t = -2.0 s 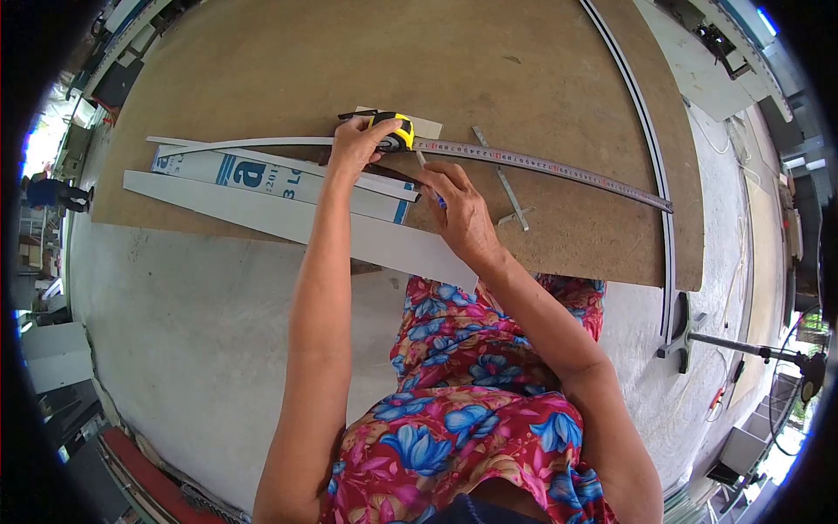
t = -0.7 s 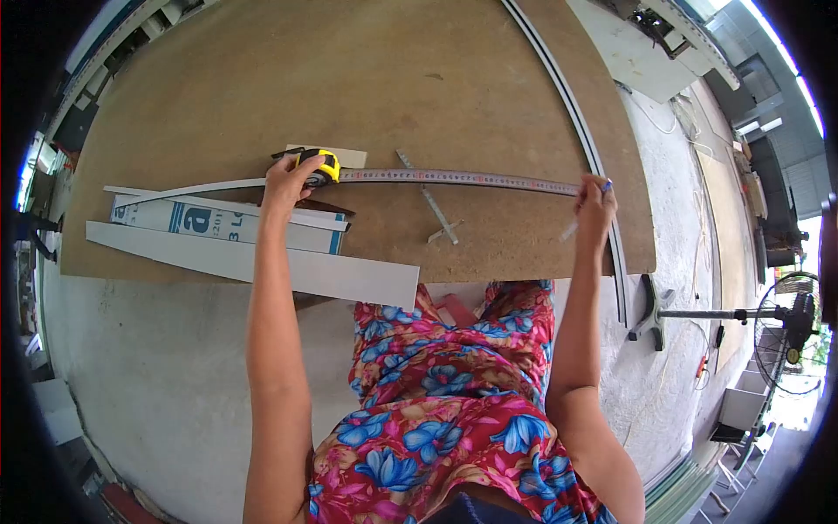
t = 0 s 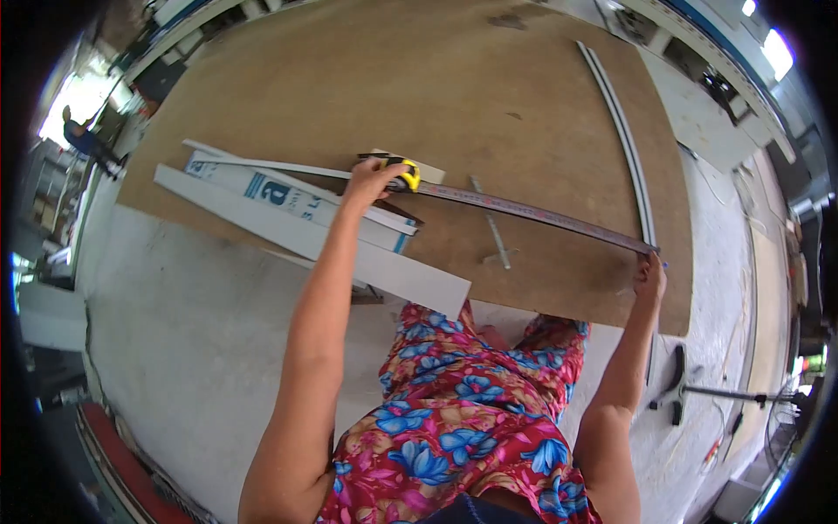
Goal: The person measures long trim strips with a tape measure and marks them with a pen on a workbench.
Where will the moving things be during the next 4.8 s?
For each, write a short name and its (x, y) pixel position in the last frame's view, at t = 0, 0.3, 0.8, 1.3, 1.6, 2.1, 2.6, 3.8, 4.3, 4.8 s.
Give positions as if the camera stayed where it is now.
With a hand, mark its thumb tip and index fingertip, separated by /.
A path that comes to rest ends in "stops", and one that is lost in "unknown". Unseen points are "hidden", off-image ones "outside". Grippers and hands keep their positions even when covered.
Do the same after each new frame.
yellow and black tape measure: (403, 174) (403, 174) (369, 176) (327, 178) (332, 179) stops
pen with blue cap: (659, 263) (651, 279) (685, 299) (701, 303) (691, 305) (683, 247) (367, 234) (349, 216) (405, 226) (676, 310)
long narrow white trim strip: (334, 173) (338, 174) (391, 192) (415, 203) (417, 204) (413, 202) (403, 201) (400, 199) (408, 201) (464, 215)
left hand: (405, 166)/(395, 171) (404, 164)/(397, 170) (367, 166)/(363, 170) (322, 167)/(321, 171) (330, 167)/(327, 172) stops
right hand: (653, 250)/(650, 255) (659, 253)/(655, 254) (693, 276)/(689, 275) (712, 280)/(709, 280) (695, 283)/(692, 286) (708, 248)/(697, 235) (367, 249)/(359, 232) (348, 228)/(344, 214) (399, 218)/(400, 223) (685, 282)/(680, 286)

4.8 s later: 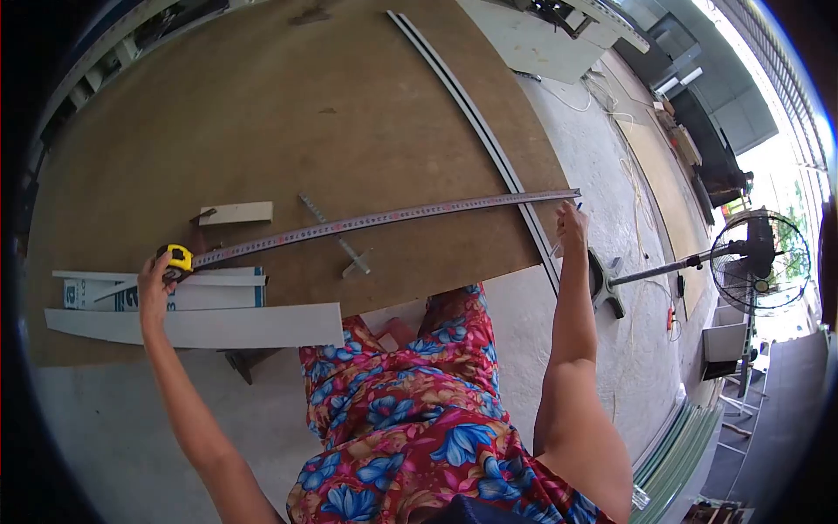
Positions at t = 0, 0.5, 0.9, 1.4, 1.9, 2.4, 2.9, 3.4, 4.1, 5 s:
yellow and black tape measure: (175, 262) (176, 259) (178, 260) (139, 281) (120, 289) (115, 288) (120, 287) stops
pen with blue cap: (566, 229) (566, 224) (566, 221) hidden hidden hidden hidden (579, 218) (187, 294) (139, 328)
long narrow white trim strip: (308, 236) (301, 235) (276, 239) (270, 256) (253, 259) (251, 261) (254, 259) (255, 258) (220, 262) (215, 267)
left hand: (164, 252)/(168, 257) (166, 256)/(167, 253) (168, 248)/(173, 255) (131, 272)/(134, 274) (113, 285)/(116, 290) (110, 288)/(112, 291) (113, 281)/(118, 287) stops
right hand: (564, 200)/(560, 206) (549, 196)/(544, 198) (566, 187)/(561, 188) (586, 199)/(581, 199) (581, 201)/(577, 204) (580, 199)/(577, 205) (580, 197)/(574, 202) (584, 195)/(583, 203) (176, 300)/(170, 291) (146, 338)/(136, 330)

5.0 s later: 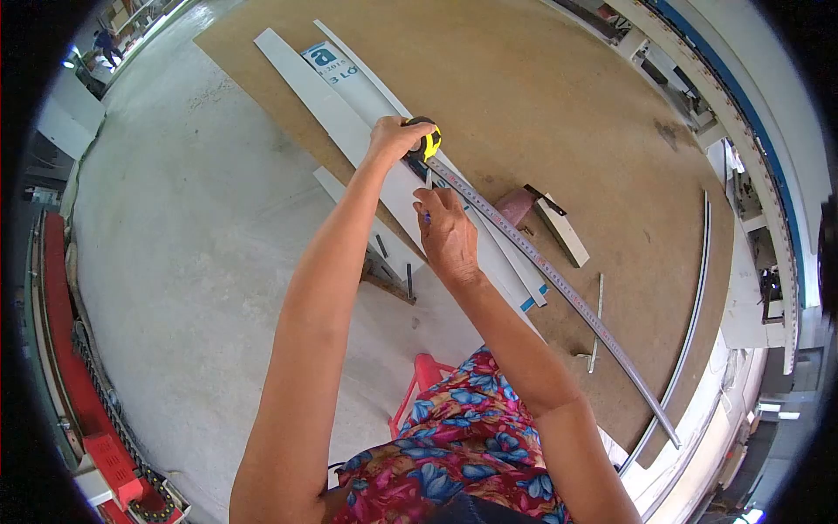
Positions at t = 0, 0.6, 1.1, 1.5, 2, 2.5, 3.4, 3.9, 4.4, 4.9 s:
yellow and black tape measure: (423, 139) (424, 140) (427, 142) (418, 139) (395, 132) (601, 214) (636, 237) (638, 233) (590, 208) (599, 217)
pen with blue cap: (428, 196) (427, 197) (469, 258) (705, 410) (660, 467) (654, 465) (654, 461) (672, 473) (684, 476) (693, 439)
long narrow white trim strip: (524, 245) (533, 254) (553, 294) (551, 304) (533, 322) (589, 362) (590, 373) (599, 363) (600, 333) (583, 314)
left hand: (433, 126)/(416, 135) (431, 126)/(414, 134) (429, 128)/(420, 131) (422, 119)/(409, 129) (397, 108)/(393, 116) (401, 106)/(391, 112) (408, 106)/(395, 113) (405, 108)/(401, 115) (425, 118)/(414, 120) (528, 150)/(512, 143)
right hand: (422, 211)/(424, 194) (420, 208)/(423, 196) (469, 251)/(479, 241) (705, 401)/(705, 394) (668, 456)/(665, 457) (674, 448)/(671, 449) (676, 447)/(673, 449) (687, 460)/(683, 464) (703, 461)/(699, 463) (692, 431)/(691, 427)

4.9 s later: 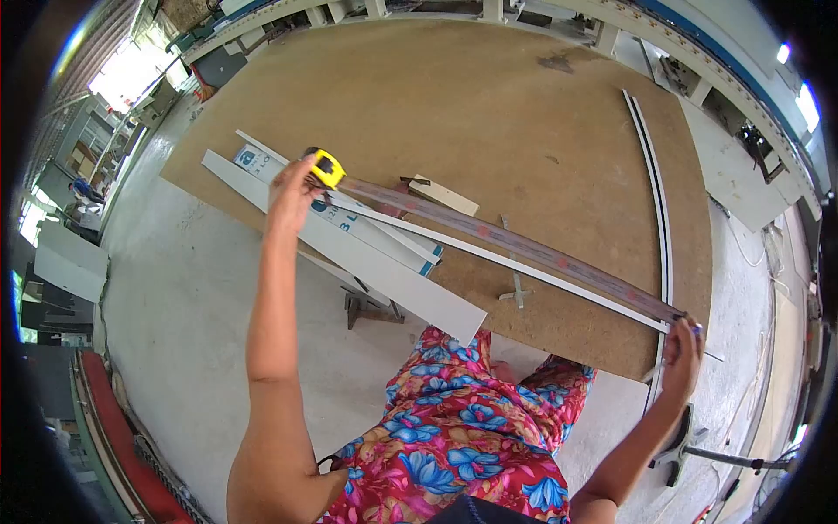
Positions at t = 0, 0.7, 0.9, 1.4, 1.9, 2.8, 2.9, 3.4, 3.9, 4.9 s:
yellow and black tape measure: (325, 169) (464, 302) (444, 308) (400, 305) (390, 307) (390, 314) (383, 314) (330, 307) (362, 300) (442, 300)
pen with blue cap: (694, 331) (514, 345) (594, 324) (620, 301) (671, 297) (527, 276) (492, 294) (471, 297) (674, 307) (694, 357)
long narrow white trim strip: (491, 257) (491, 257) (502, 259) (519, 254) (630, 222) (647, 294) stops
wide white panel strip: (334, 246) (334, 246) (334, 246) (334, 246) (334, 246) (334, 246) (334, 246) (319, 231) (434, 227) (506, 278)
left hand: (311, 158)/(312, 160) (458, 302)/(458, 276) (430, 299)/(436, 278) (377, 295)/(388, 281) (368, 298)/(377, 285) (376, 306)/(382, 297) (370, 307)/(376, 297) (307, 305)/(321, 300) (340, 292)/(354, 289) (429, 284)/(442, 279)
right hand: (683, 322)/(683, 318) (485, 349)/(490, 334) (567, 312)/(577, 291) (594, 300)/(601, 285) (653, 272)/(660, 269) (499, 274)/(505, 263) (451, 304)/(460, 277) (431, 320)/(439, 278) (648, 319)/(650, 278) (676, 353)/(694, 328)

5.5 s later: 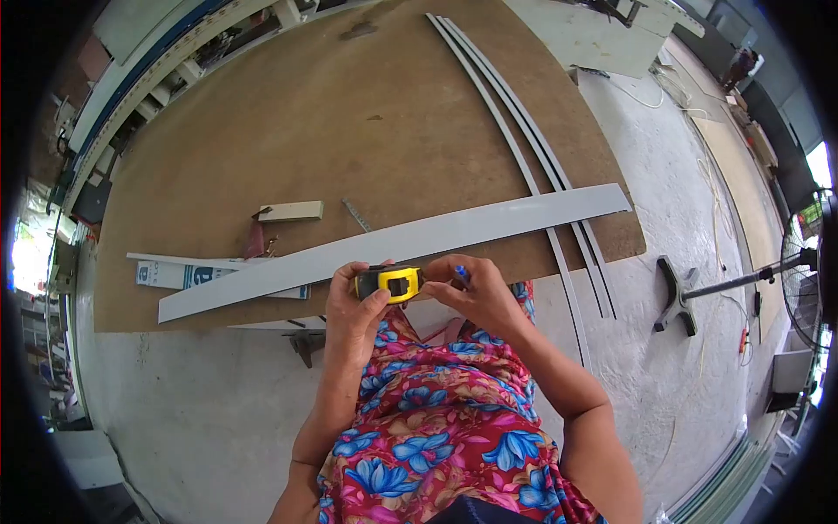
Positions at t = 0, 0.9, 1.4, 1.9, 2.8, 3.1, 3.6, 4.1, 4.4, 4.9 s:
yellow and black tape measure: (390, 284) (363, 260) (374, 261) (370, 261) (367, 233) stops
pen with blue cap: (463, 278) (648, 222) (640, 215) (637, 227) (630, 232) (632, 229) (651, 208) (542, 231) (485, 245) (467, 240)
left hand: (383, 290)/(366, 264) (350, 264)/(334, 250) (374, 260)/(354, 250) (368, 260)/(349, 250) (374, 225)/(354, 224) (384, 228)/(360, 224) stops
right hand: (431, 290)/(432, 282) (639, 187)/(633, 189) (631, 194)/(630, 204) (626, 200)/(628, 210) (621, 202)/(621, 211) (620, 203)/(619, 210) (643, 197)/(642, 196) (590, 214)/(556, 220) (493, 240)/(487, 241) (465, 238)/(466, 236)

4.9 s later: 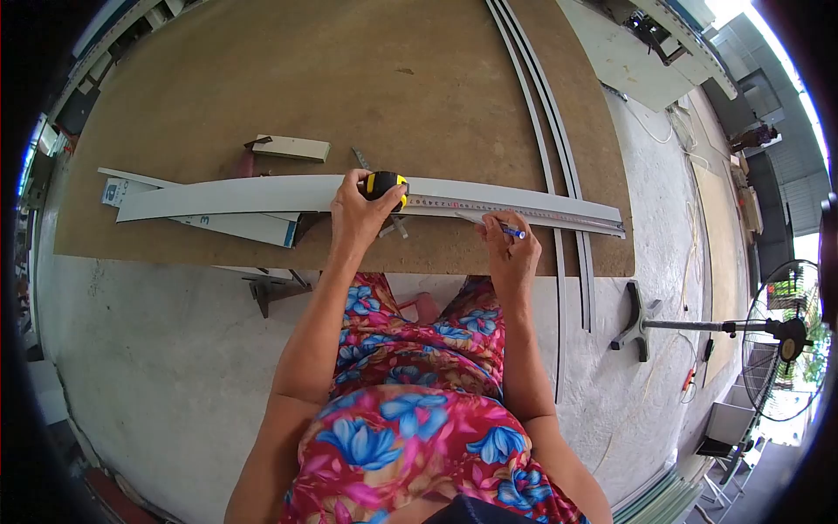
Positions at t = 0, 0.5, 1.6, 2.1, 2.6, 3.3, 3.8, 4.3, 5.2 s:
pen with blue cap: (491, 224) (489, 219) (495, 227) (503, 178) (481, 163) (478, 157) (503, 147) (618, 199) (590, 189)
right hand: (491, 222)/(491, 220) (490, 214)/(490, 217) (497, 220)/(495, 222) (507, 166)/(503, 179) (484, 149)/(487, 163) (475, 146)/(485, 162) (502, 139)/(505, 144) (615, 198)/(612, 194) (592, 185)/(595, 195)

